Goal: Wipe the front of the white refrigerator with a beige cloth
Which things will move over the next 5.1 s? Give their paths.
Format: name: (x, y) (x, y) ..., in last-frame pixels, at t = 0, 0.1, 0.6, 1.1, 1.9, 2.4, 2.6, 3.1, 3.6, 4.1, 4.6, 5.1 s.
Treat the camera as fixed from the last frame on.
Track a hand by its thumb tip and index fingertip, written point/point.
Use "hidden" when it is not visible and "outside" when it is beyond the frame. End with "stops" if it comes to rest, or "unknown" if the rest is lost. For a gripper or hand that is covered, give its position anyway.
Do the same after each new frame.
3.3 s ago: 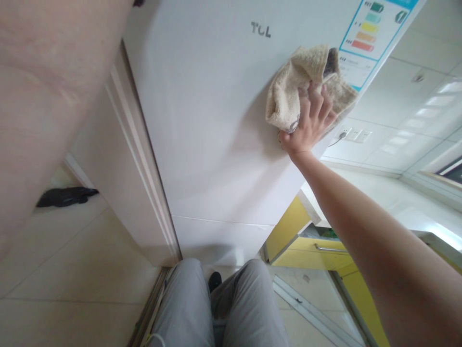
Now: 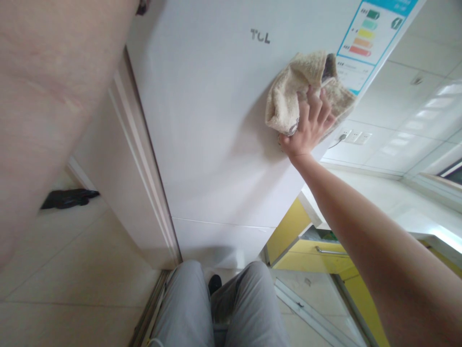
beige cloth: (308, 92) (308, 92) (286, 132) (246, 199) (273, 68) outside outside (270, 3) (256, 39) (251, 46) (252, 47) (249, 51)
right hand: (275, 127)/(288, 99) (275, 127)/(288, 98) (264, 153)/(274, 131) (239, 213)/(234, 205) (260, 99)/(250, 63) (249, 28)/outside (248, 34)/outside (241, 57)/outside (233, 80)/(232, 32) (230, 86)/(228, 43) (231, 88)/(227, 43) (228, 93)/(226, 51)

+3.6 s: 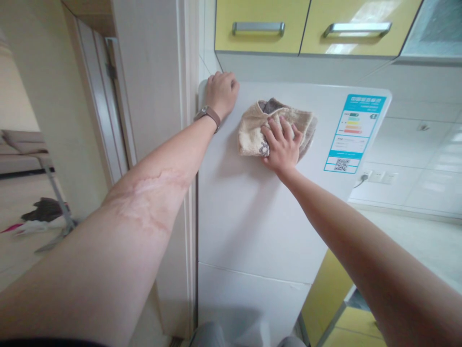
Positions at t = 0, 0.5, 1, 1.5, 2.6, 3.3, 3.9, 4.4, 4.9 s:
beige cloth: (276, 129) (273, 132) (274, 133) (272, 135) (239, 182) (276, 270) (376, 86) (348, 107) (330, 153)
right hand: (261, 150)/(261, 127) (259, 154)/(258, 132) (260, 155)/(258, 132) (258, 158)/(257, 136) (233, 199)/(224, 182) (283, 273)/(272, 278) (352, 110)/(368, 89) (321, 126)/(335, 100) (308, 172)/(316, 148)

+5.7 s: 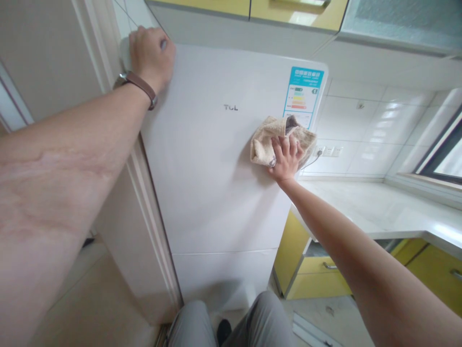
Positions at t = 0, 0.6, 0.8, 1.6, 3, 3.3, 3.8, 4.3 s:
beige cloth: (282, 142) (283, 141) (288, 146) (210, 54) (256, 245) (280, 204) (263, 73) (240, 92)
left hand: (171, 42)/(166, 49) (172, 41)/(167, 48) (171, 49)/(173, 51) (111, 49)/(116, 25) (115, 66)/(116, 39) (117, 67)/(118, 41) (117, 69)/(123, 45) (115, 66)/(122, 50)
right hand: (265, 159)/(270, 140) (266, 160)/(271, 140) (270, 160)/(279, 139) (193, 86)/(182, 51) (261, 250)/(249, 252) (279, 212)/(271, 212) (243, 94)/(253, 68) (222, 114)/(224, 90)

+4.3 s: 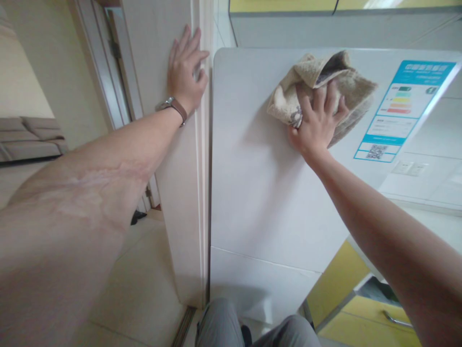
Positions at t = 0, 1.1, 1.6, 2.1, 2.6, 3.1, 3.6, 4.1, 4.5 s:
beige cloth: (322, 94) (296, 127) (254, 221) (325, 256) (379, 155) (399, 95) (383, 114) (376, 123) (375, 126)
left hand: (208, 75)/(215, 61) (200, 74)/(216, 62) (212, 70)/(220, 55) (218, 71)/(220, 57) (215, 72)/(219, 54) (214, 74)/(220, 55) (216, 77)/(220, 53) (228, 81)/(220, 54) (228, 81)/(220, 55)
right hand: (293, 118)/(301, 94) (273, 148)/(275, 123) (251, 230)/(242, 227) (325, 267)/(316, 262) (367, 174)/(362, 154) (362, 122)/(378, 85) (351, 135)/(362, 106) (345, 146)/(355, 118) (345, 145)/(355, 118)

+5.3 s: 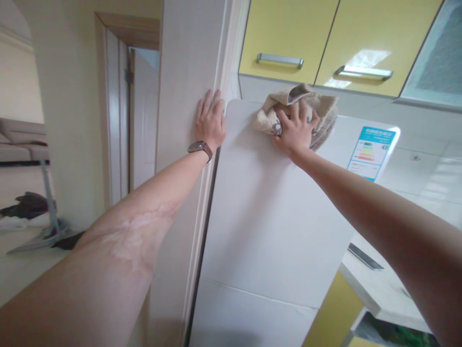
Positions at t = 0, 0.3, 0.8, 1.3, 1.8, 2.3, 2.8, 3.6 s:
beige cloth: (297, 114) (267, 122) (237, 188) (242, 273) (320, 284) (321, 282) (318, 283) (358, 184)
left hand: (239, 123)/(228, 109) (234, 120)/(230, 103) (236, 123)/(232, 104) (224, 118)/(229, 109) (222, 118)/(227, 111) (225, 118)/(230, 109) (225, 118)/(230, 114) (230, 118)/(233, 114)
right hand: (273, 128)/(274, 109) (246, 144)/(243, 124) (227, 202)/(218, 192) (242, 286)/(228, 280) (322, 296)/(308, 290) (322, 296)/(308, 288) (315, 300)/(307, 292) (340, 192)/(347, 174)

